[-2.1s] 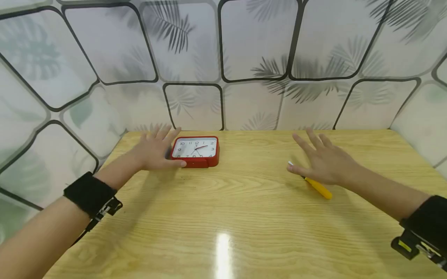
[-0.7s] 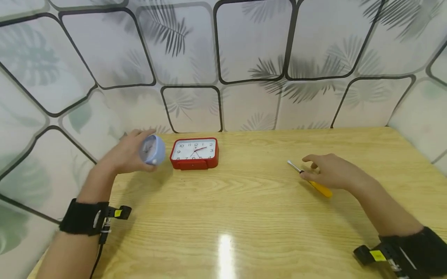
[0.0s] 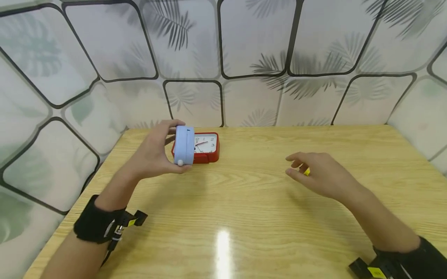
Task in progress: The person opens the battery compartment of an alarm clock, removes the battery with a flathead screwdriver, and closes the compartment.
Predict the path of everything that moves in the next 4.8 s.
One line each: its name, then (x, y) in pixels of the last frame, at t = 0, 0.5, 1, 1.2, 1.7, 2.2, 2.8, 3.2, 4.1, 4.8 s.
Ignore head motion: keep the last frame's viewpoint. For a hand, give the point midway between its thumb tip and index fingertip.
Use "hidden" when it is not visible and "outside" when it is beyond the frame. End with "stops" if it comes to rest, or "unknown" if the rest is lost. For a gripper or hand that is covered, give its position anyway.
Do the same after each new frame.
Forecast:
light blue alarm clock: (184, 146) (207, 161) (231, 180) (238, 185) (244, 188) (246, 202) (247, 217) stops
light blue battery cover: hidden hidden (239, 193) (244, 197) (246, 196) (247, 210) (248, 224) (250, 221) (243, 222) hidden
left hand: (188, 146) (213, 156) (232, 178) (237, 182) (241, 185) (242, 199) (242, 217) (243, 214) stops
right hand: (285, 167) (274, 175) (252, 192) (247, 193) (252, 187) (248, 201) (247, 213) (249, 212) (251, 228) (253, 219)

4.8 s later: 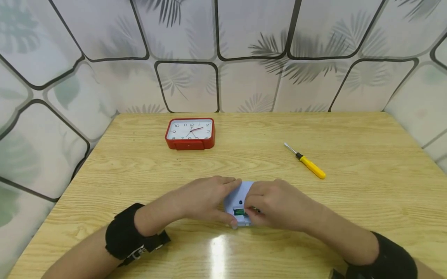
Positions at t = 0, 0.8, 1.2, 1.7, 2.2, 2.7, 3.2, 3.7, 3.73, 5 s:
light blue alarm clock: (242, 204) (240, 204) (241, 204) (241, 205) (240, 203) (239, 200) (238, 195) (237, 193) (237, 193) hidden
yellow-handled flathead screwdriver: (306, 161) (306, 161) (306, 161) (306, 161) (303, 160) (295, 161) (279, 145) (279, 152) (279, 152) (263, 168)
left hand: (240, 201) (240, 216) (243, 222) (243, 222) (239, 216) (239, 200) (236, 193) stops
right hand: (250, 209) (273, 180) (278, 186) (278, 184) (302, 165) (297, 162) (283, 147) (283, 144) (282, 145) (263, 169)

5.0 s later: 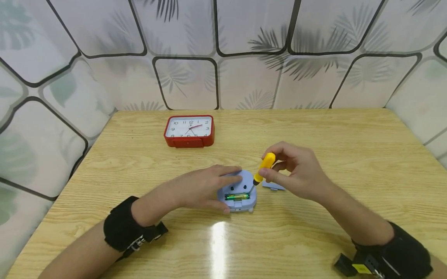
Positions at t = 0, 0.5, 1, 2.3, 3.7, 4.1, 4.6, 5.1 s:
yellow-handled flathead screwdriver: (263, 171) (270, 171) (277, 174) (279, 188) (264, 173) (269, 173) (279, 185) (276, 182)
right hand: (262, 168) (271, 168) (278, 173) (278, 191) (258, 166) (268, 174) (271, 191) (266, 189)

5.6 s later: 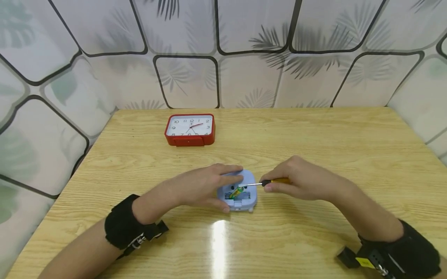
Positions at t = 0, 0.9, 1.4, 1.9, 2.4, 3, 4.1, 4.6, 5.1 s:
yellow-handled flathead screwdriver: (273, 181) (282, 183) (280, 184) (279, 184) (274, 180) (267, 181) (264, 183) (267, 179) (281, 158)
right hand: (262, 187) (275, 189) (272, 189) (270, 189) (265, 185) (258, 185) (255, 187) (258, 183) (274, 161)

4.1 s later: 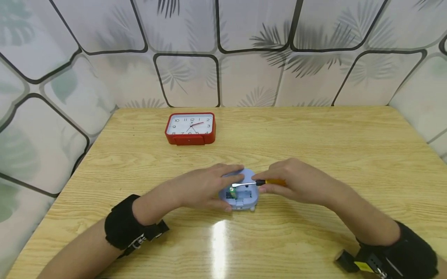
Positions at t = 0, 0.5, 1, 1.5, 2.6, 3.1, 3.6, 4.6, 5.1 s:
light blue alarm clock: (240, 190) (240, 190) (240, 190) (240, 190) (240, 190) (241, 191) (243, 199) (242, 203) (242, 203)
yellow-handled flathead screwdriver: (265, 182) (268, 179) (282, 157) (289, 158) (293, 168) stops
green and gold battery: (233, 192) (241, 197) (241, 197) (241, 197) (241, 197) (241, 197) (241, 197) (244, 211) (245, 212)
left hand: (239, 193) (237, 194) (239, 193) (238, 193) (238, 194) (238, 196) (240, 202) (241, 210) (241, 210)
right hand: (256, 186) (259, 182) (275, 160) (285, 159) (285, 167) (285, 165) (261, 186) (242, 217) (243, 218)

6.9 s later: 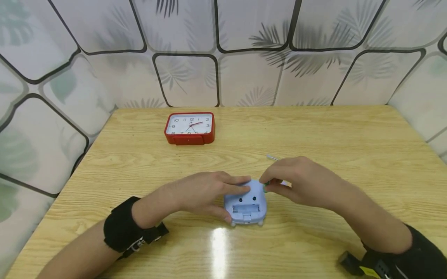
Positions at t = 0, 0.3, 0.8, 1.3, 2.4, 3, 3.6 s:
light blue battery cover: (284, 184) (284, 184) (284, 184) (284, 184) (284, 184) (269, 188) (275, 193)
green and gold battery: (265, 189) (276, 165) (292, 148) (299, 155) hidden (299, 155) (299, 155)
right hand: (263, 188) (276, 166) (291, 149) (299, 153) (278, 176) (276, 192) (278, 195)

